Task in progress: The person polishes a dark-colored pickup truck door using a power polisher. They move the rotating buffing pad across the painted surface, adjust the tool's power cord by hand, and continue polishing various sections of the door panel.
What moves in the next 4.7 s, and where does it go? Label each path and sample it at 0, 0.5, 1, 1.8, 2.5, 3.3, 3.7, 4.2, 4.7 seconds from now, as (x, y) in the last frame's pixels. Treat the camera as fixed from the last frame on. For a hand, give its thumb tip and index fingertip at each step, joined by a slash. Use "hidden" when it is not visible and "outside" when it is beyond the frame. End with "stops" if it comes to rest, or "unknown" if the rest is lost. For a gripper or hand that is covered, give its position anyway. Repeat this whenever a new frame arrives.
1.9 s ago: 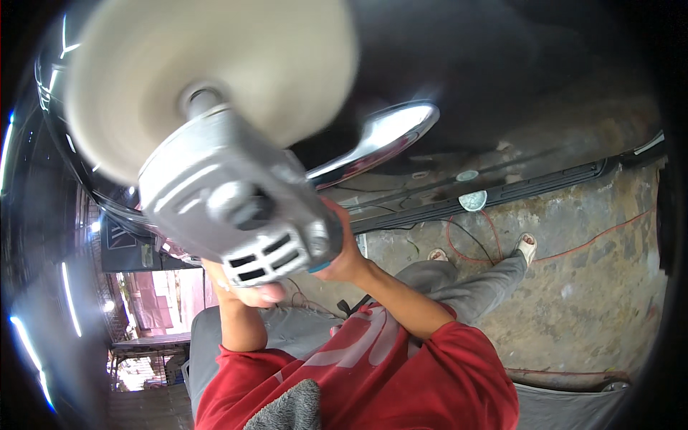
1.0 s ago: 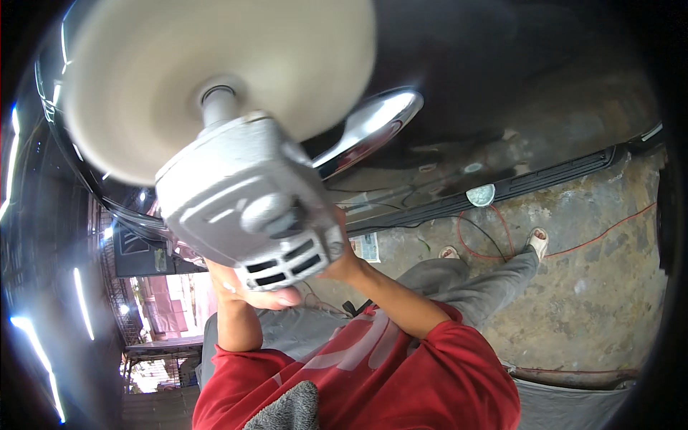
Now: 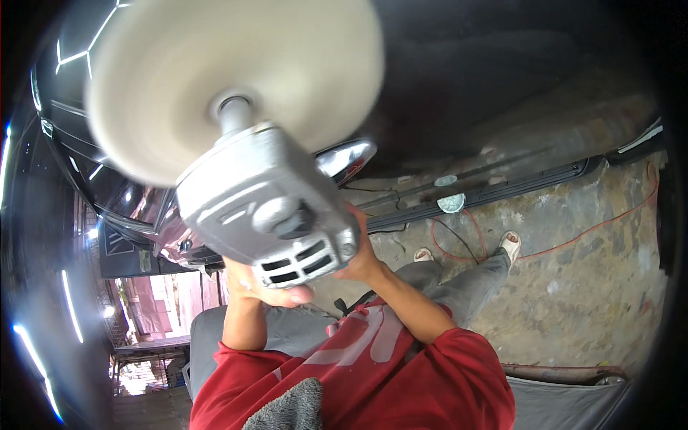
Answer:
blue and silver power polisher with white buffing pad: (261, 181) (221, 213) (282, 157) (276, 176) (216, 185) (279, 170) (250, 167) (207, 206) (307, 158)
left hand: (280, 293)/(262, 214) (241, 284)/(228, 238) (313, 276)/(275, 185) (288, 294)/(241, 204) (265, 283)/(213, 206) (319, 289)/(257, 186) (305, 290)/(239, 185) (238, 278)/(195, 223) (345, 280)/(304, 186)
right hand: (313, 264)/(341, 200) (304, 270)/(311, 212) (344, 265)/(372, 195) (282, 265)/(306, 208) (273, 264)/(296, 203) (254, 261)/(285, 204) (247, 260)/(270, 204) (277, 265)/(290, 210) (328, 259)/(352, 198)

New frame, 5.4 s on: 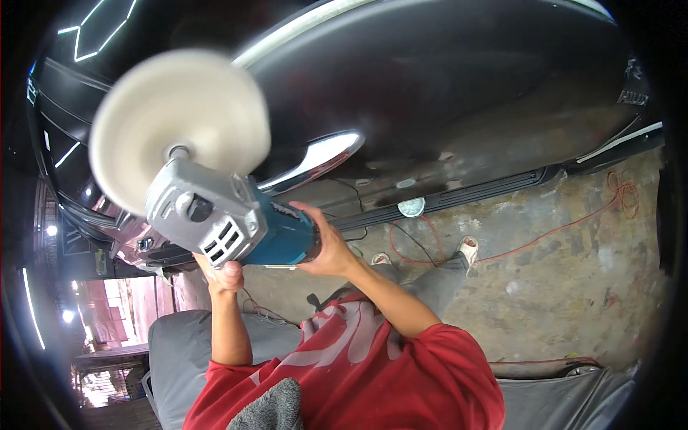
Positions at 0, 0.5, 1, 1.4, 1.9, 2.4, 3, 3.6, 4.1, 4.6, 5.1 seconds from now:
blue and silver power polisher with white buffing pad: (210, 199) (287, 152) (202, 208) (258, 164) (304, 139) (199, 213) (301, 141) (190, 236) (198, 211) (183, 240) (170, 191)
left hand: (234, 265)/(206, 217) (326, 245)/(291, 174) (210, 261)/(197, 221) (272, 248)/(247, 184) (299, 239)/(260, 170) (201, 260)/(200, 219) (294, 240)/(254, 173) unknown
right hand: (292, 259)/(299, 200) (348, 249)/(368, 183) (275, 259)/(275, 208) (322, 255)/(331, 203) (339, 253)/(354, 206) (279, 263)/(272, 213) (333, 254)/(339, 220) (259, 275)/(250, 228) (277, 274)/(274, 220) (259, 268)/(247, 224) (255, 260)/(260, 201)

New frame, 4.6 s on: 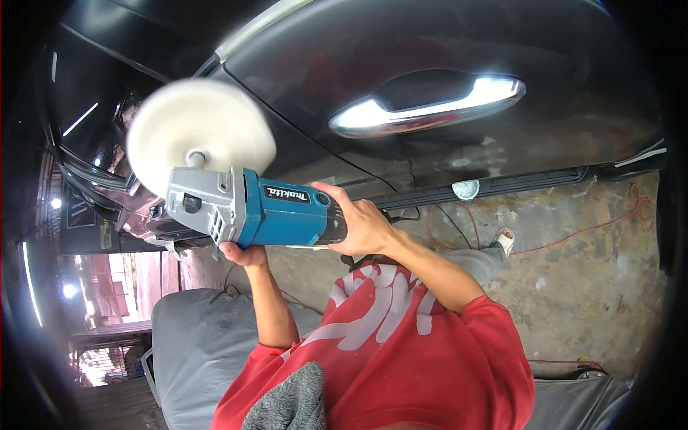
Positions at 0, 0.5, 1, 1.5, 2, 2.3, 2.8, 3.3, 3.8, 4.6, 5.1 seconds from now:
blue and silver power polisher with white buffing pad: (224, 197) (231, 111) (217, 186) (252, 132) (232, 180) (225, 198) (312, 187) (456, 133) (367, 172) (344, 172) (565, 114)
left hand: (217, 245)/(217, 196) (192, 223)/(186, 152) (201, 243)/(196, 191) (194, 226)/(203, 146) (195, 243)/(206, 181) (201, 247)/(208, 198) (287, 256)/(305, 190) (492, 225)/(439, 139) (358, 254)/(370, 176) (327, 252)/(347, 184) (615, 213)/(552, 123)
right hand: (327, 241)/(320, 180) (338, 227)/(359, 146) (320, 237)/(321, 176) (346, 256)/(374, 172) (337, 264)/(347, 185) (323, 258)/(322, 192) (432, 304)/(449, 205) (516, 310)/(555, 214) (490, 302)/(510, 195) (476, 295)/(486, 194) (548, 285)/(572, 227)

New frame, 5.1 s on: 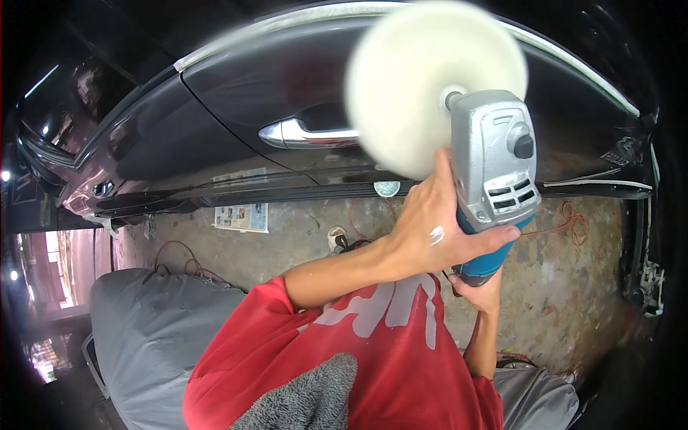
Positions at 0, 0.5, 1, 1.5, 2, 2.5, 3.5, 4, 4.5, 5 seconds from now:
blue and silver power polisher with white buffing pad: (478, 145) (282, 172) (393, 144) (219, 175) (219, 143) (189, 156) (263, 85) (173, 158) (304, 108) (245, 129)
left hand: (500, 234)/(455, 156) (245, 232)/(262, 175) (413, 227)/(372, 148) (202, 239)/(207, 187) (236, 226)/(208, 163) (166, 232)/(169, 179) (214, 237)/(197, 143) (150, 241)/(137, 175) (319, 227)/(261, 133) (230, 217)/(214, 152)
right hand: (449, 281)/(476, 235) (371, 293)/(389, 206) (400, 280)/(450, 217) (307, 265)/(317, 196) (278, 235)/(302, 172) (271, 225)/(290, 165) (309, 216)/(366, 149) (272, 227)/(287, 163) (352, 227)/(395, 158) (333, 218)/(362, 152)

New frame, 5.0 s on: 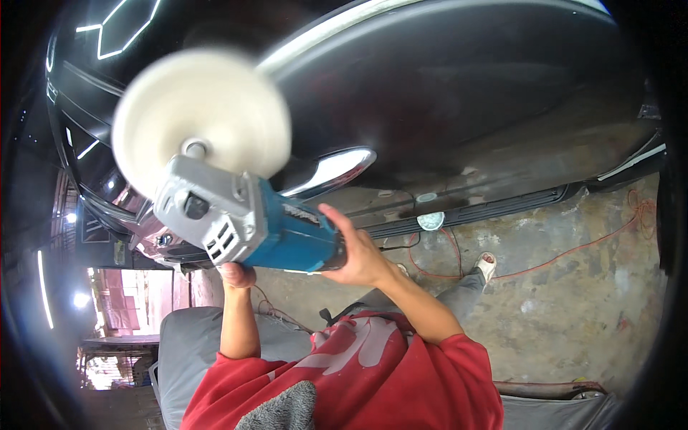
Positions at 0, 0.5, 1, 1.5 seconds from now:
blue and silver power polisher with white buffing pad: (224, 202) (237, 225) (448, 165) (253, 227)
left hand: (218, 268)/(216, 218) (219, 272)/(237, 231) (470, 272)/(415, 173) (237, 275)/(262, 234)
right hand: (321, 266)/(328, 202) (356, 291)/(325, 216) (500, 323)/(543, 238) (359, 331)/(360, 236)

